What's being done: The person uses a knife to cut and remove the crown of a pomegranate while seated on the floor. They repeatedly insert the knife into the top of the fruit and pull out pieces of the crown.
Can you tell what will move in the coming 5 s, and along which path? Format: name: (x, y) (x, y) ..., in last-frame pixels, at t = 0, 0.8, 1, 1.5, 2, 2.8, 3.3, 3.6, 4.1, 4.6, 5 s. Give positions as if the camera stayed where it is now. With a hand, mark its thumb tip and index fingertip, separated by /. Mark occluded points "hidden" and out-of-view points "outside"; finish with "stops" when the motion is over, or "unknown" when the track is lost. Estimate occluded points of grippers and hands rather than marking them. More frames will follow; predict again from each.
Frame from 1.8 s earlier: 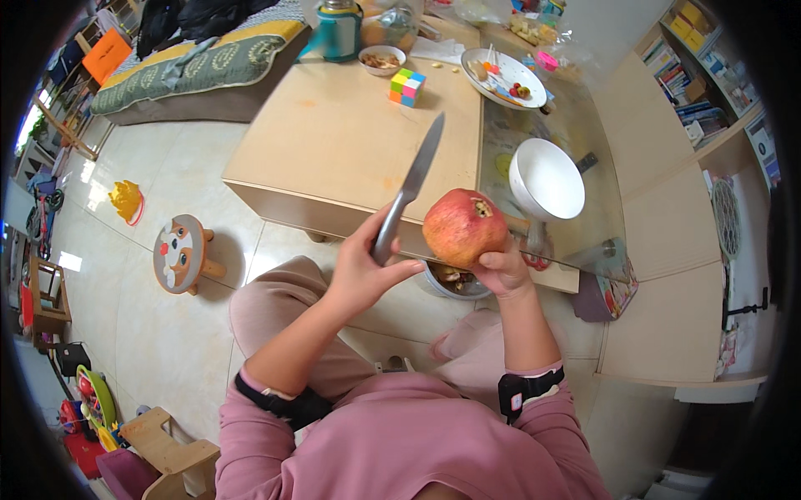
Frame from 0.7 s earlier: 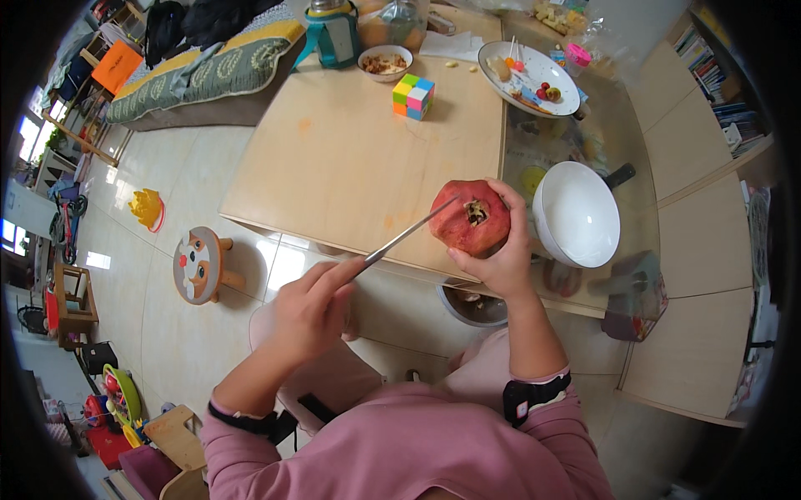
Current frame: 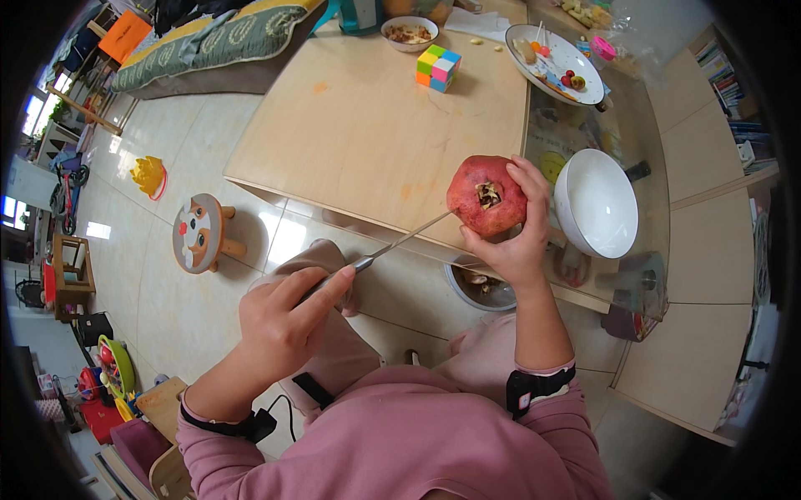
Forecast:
red pomegranate: (487, 196) (489, 197) (491, 195) (532, 286) (574, 347) (561, 333) (571, 336) (571, 337) (585, 340) (579, 334) (574, 329)
steel knife: (378, 254) (387, 254) (390, 251) (419, 346) (395, 370) (435, 375) (439, 377) (441, 378) (428, 354) (443, 369) (444, 365)
left hand: (319, 303)/(349, 268) (326, 317)/(362, 267) (332, 313)/(367, 264) (352, 385)/(392, 356) (364, 379)/(391, 361) (366, 396)/(410, 385) (368, 402)/(409, 392) (372, 401)/(411, 392) (369, 381)/(406, 369) (374, 392)/(412, 383) (374, 393)/(415, 379)
right hand: (468, 225)/(509, 166) (468, 222)/(510, 166) (472, 219)/(515, 163) (503, 307)/(566, 260) (557, 373)/(607, 320) (526, 348)/(604, 321) (533, 350)/(614, 329) (532, 349)/(612, 333) (545, 362)/(631, 328) unknown

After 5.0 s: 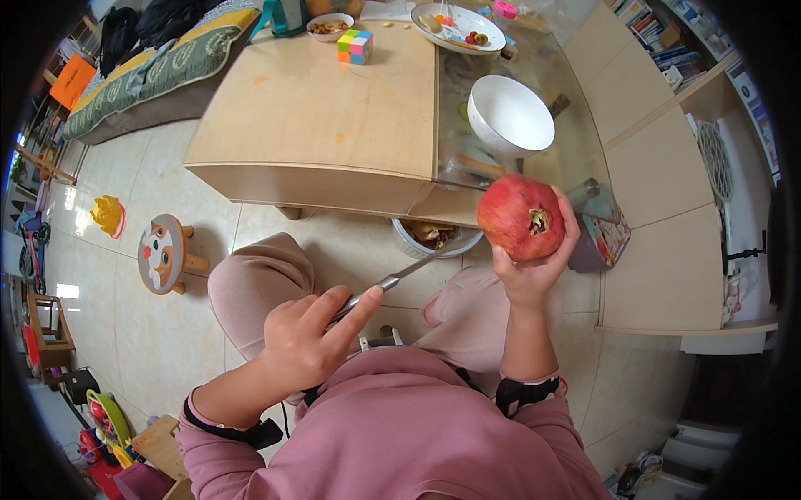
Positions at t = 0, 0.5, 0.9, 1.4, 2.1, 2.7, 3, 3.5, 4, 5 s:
red pomegranate: (521, 217) (540, 217) (517, 205) (518, 207) (502, 207) (424, 231) (411, 230) (408, 226) (407, 232) (462, 205)
steel knife: (403, 274) (365, 263) (403, 264) (404, 264) (351, 223) (394, 189) (382, 187) (368, 175) (374, 176) (355, 247)
left hand: (343, 325)/(376, 288) (333, 300)/(356, 270) (339, 315)/(371, 280) (340, 317)/(377, 279) (326, 266)/(325, 232) (384, 243)/(402, 216) (390, 243)/(393, 213) (400, 248)/(378, 202) (402, 260)/(377, 196) (318, 273)/(324, 250)
right hand: (491, 244)/(560, 199) (532, 256)/(577, 190) (515, 230)/(553, 179) (511, 233)/(555, 182) (499, 238)/(536, 177) (420, 276)/(439, 203) (405, 273)/(427, 193) (409, 257)/(428, 187) (430, 253)/(425, 185) (455, 232)/(495, 172)

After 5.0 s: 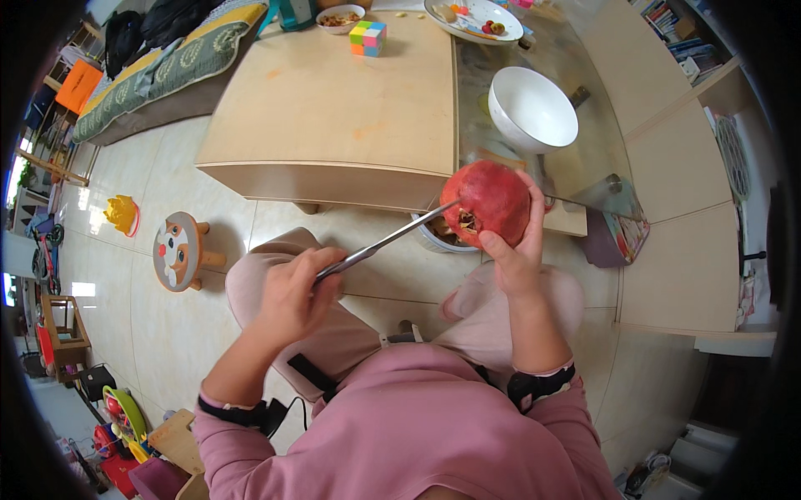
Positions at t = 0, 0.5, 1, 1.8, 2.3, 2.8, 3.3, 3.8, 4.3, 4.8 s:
red pomegranate: (484, 204) (489, 204) (491, 206) (478, 216) (477, 218) (497, 185) (509, 181) (514, 190) (545, 180) (522, 184)
steel knife: (374, 247) (375, 253) (383, 248) (383, 229) (388, 222) (377, 233) (408, 245) (408, 250) (391, 244) (419, 252)
left hand: (337, 274)/(343, 252) (319, 273)/(338, 252) (321, 274)/(343, 248) (330, 219)/(348, 207) (335, 215)/(357, 201) (327, 264)/(344, 238) (367, 279)/(379, 260) (370, 283)/(384, 260) (361, 277)/(368, 257) (376, 287)/(389, 263)
right hand: (478, 233)/(517, 169) (481, 235)/(519, 166) (479, 240)/(519, 168) (477, 250)/(487, 169) (488, 248)/(480, 170) (497, 213)/(525, 150) (503, 202)/(542, 156) (483, 214)/(549, 166) (561, 199)/(568, 154) (522, 200)/(555, 157)

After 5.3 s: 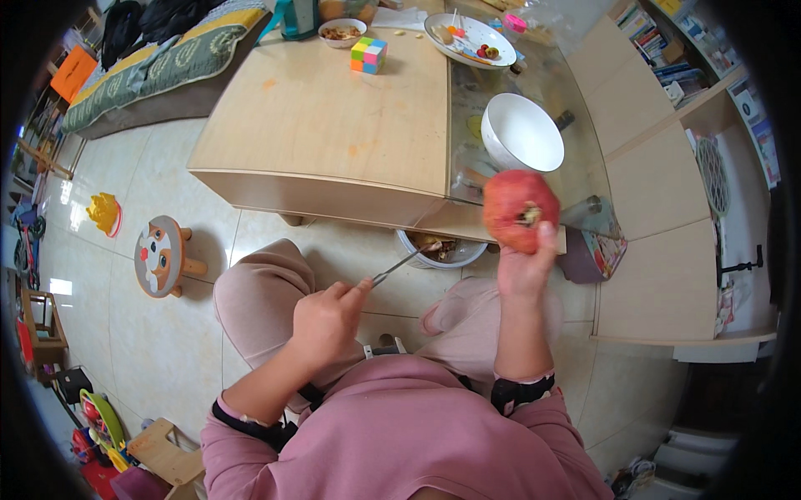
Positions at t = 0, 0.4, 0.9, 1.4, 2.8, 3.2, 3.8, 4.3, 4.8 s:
steel knife: (387, 272) (392, 278) (408, 273) (411, 277) (420, 277) (382, 273) (413, 277) (414, 276) (382, 264)
left hand: (356, 305)/(366, 284) (356, 308)/(369, 287) (360, 315)/(388, 285) (361, 324)/(392, 288) (365, 325)/(399, 291) (353, 311)/(371, 281) (360, 323)/(389, 291) (361, 326)/(392, 288) (353, 302)/(370, 272)
right hand: (537, 221)/(543, 186) (546, 210)/(526, 180) (502, 224)/(536, 180) (501, 234)/(552, 189) (545, 220)/(539, 186) (567, 236)/(552, 188) (552, 213)/(539, 180) (551, 218)/(544, 182) (574, 207)/(546, 179)

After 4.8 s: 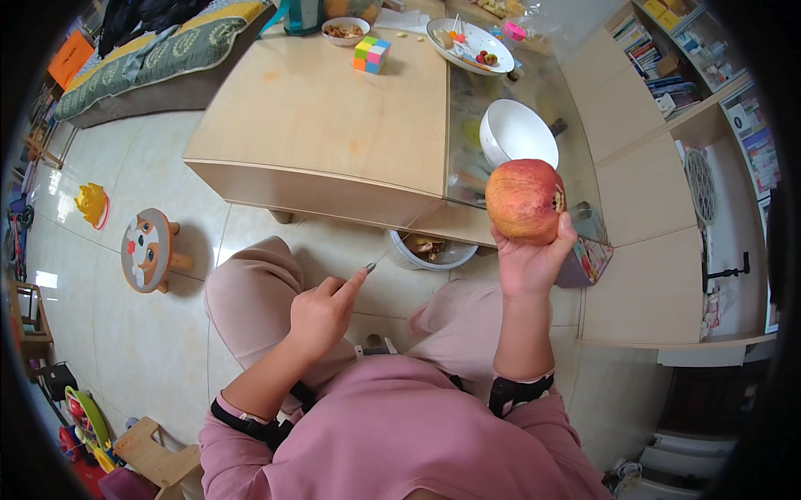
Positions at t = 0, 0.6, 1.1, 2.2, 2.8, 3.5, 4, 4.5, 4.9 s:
red pomegranate: (524, 200) (510, 206) (523, 204) (517, 206) (535, 201) (444, 236) (417, 237) (412, 239) (416, 225)
steel knife: (377, 262) (411, 269) (390, 274) (410, 272) (363, 263) (382, 183) (397, 193) (383, 188) (377, 181)
left hand: (346, 300)/(364, 270) (358, 317)/(390, 282) (352, 318)/(379, 283) (358, 317)/(389, 283) (342, 292)/(353, 270) (383, 240)/(376, 217) (390, 240)/(386, 220) (398, 241)/(389, 218) (395, 226)/(391, 208)
right hand: (568, 210)/(541, 184) (538, 214)/(529, 188) (558, 220)/(539, 191) (559, 216)/(536, 187) (582, 215)/(553, 184) (463, 255)/(460, 195) (437, 235)/(435, 210) (418, 242)/(434, 211) (406, 258)/(444, 194)

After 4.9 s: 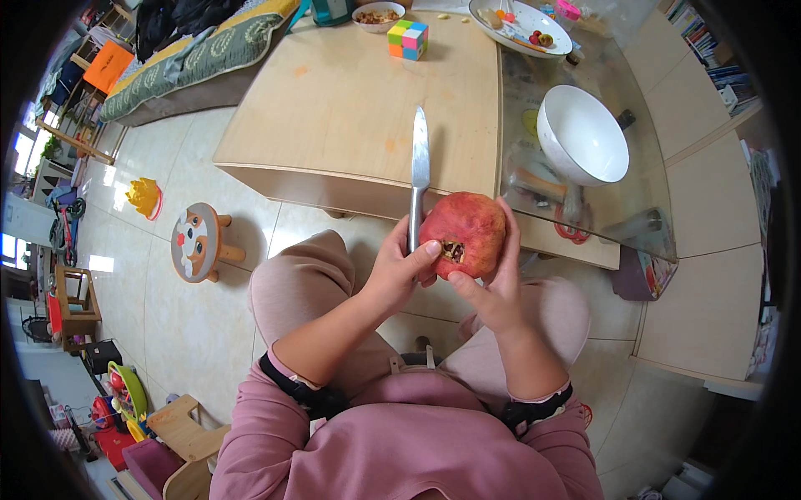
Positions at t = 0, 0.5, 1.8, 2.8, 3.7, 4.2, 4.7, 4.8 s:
red pomegranate: (462, 235) (505, 229) (556, 243) (556, 241) (560, 243) (565, 244) (562, 244) (573, 249)
steel knife: (419, 182) (414, 176) (440, 260) (447, 264) (455, 271) (464, 277) (462, 277) (407, 228)
left hand: (436, 236)/(437, 213) (436, 236)/(428, 220) (382, 283)/(417, 258) (377, 287)/(421, 256) (389, 305)/(436, 267) (393, 327)/(444, 274) (392, 320)/(432, 268) (373, 299)/(405, 245)
right hand: (446, 274)/(496, 199) (473, 262)/(541, 198) (523, 269)/(591, 216) (524, 267)/(594, 216) (521, 265)/(598, 225) (525, 261)/(603, 232) (523, 258)/(601, 232) (531, 260)/(612, 237)

